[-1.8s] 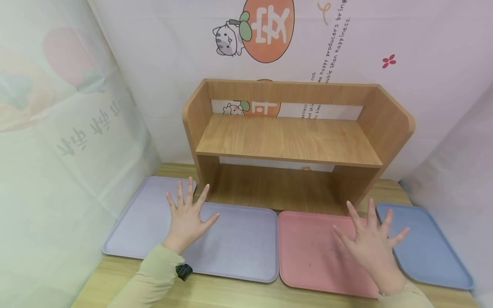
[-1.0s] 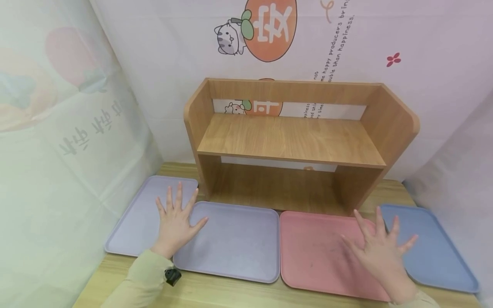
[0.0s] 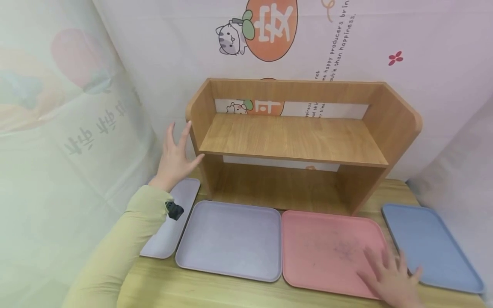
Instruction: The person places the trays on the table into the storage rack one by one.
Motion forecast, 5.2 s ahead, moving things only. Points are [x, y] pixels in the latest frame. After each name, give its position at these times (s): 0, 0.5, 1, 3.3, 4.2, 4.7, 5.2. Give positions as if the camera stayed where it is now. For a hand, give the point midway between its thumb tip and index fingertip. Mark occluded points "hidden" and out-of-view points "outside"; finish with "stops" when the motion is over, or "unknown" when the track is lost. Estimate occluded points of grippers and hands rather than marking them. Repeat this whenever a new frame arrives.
pink tray: [334, 253] [334, 253] [334, 253] hidden [338, 244] [305, 221] [299, 186]
left hand: [202, 139] [200, 124] stops

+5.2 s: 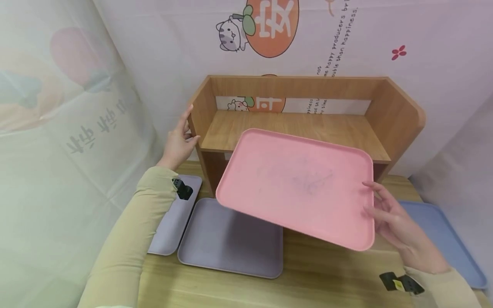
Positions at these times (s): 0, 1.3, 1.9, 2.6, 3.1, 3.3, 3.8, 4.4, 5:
pink tray: [301, 184] [290, 152] [282, 151] [282, 152] [269, 156] [265, 157] [253, 157] [245, 150] [242, 143]
right hand: [369, 197] [334, 170] [341, 163] [343, 159] [331, 173] [324, 177] [306, 181] [291, 175] [284, 167]

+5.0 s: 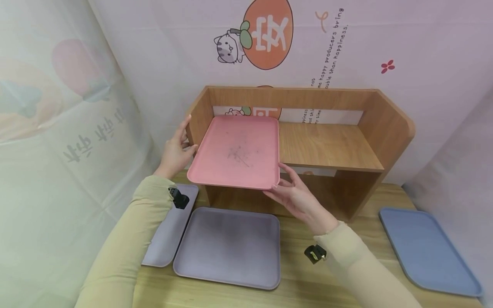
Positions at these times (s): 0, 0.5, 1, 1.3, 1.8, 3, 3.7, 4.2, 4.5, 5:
blue tray: [428, 250] [428, 250] [428, 250] [428, 250] [430, 250] [403, 243] [392, 240] [391, 241] [390, 242] [388, 246]
right hand: [280, 174] [285, 177] [320, 200] [363, 225] [419, 260] [378, 262] [381, 255] unknown

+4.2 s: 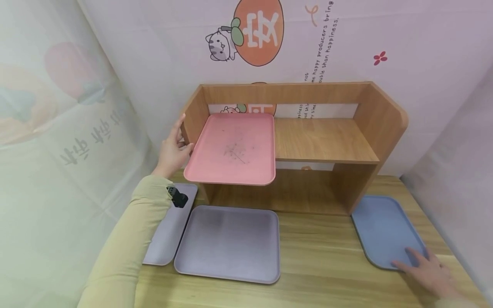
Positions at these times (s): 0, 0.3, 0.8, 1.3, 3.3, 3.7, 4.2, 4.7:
blue tray: [388, 233] [387, 234] [385, 238] [386, 239] [430, 135] [374, 137] [335, 158] [326, 163]

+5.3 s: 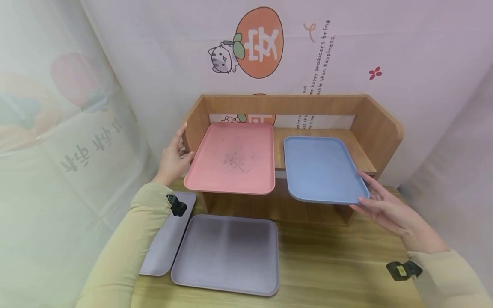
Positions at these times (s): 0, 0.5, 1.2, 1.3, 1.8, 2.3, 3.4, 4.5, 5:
blue tray: [323, 169] [321, 162] [318, 154] [318, 154] [319, 154] stops
right hand: [363, 186] [360, 177] [360, 170] [359, 170] [361, 171] [361, 169] [325, 215] [282, 241] [277, 249]

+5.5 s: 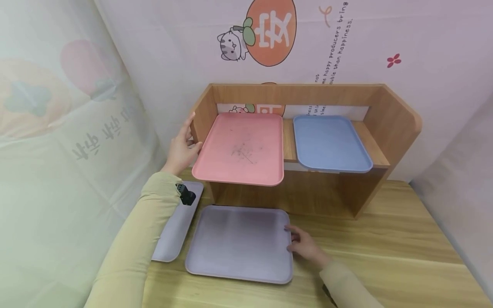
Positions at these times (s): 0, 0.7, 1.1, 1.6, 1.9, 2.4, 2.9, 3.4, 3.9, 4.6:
lavender tray: [240, 243] [256, 247] [269, 247] [281, 233] [283, 226] [279, 218] [269, 214] [265, 213] [262, 214] [255, 216]
right hand: [292, 239] [306, 241] [316, 239] [329, 235] [329, 234] [323, 232] [308, 234] [311, 229] [330, 217] [316, 229]

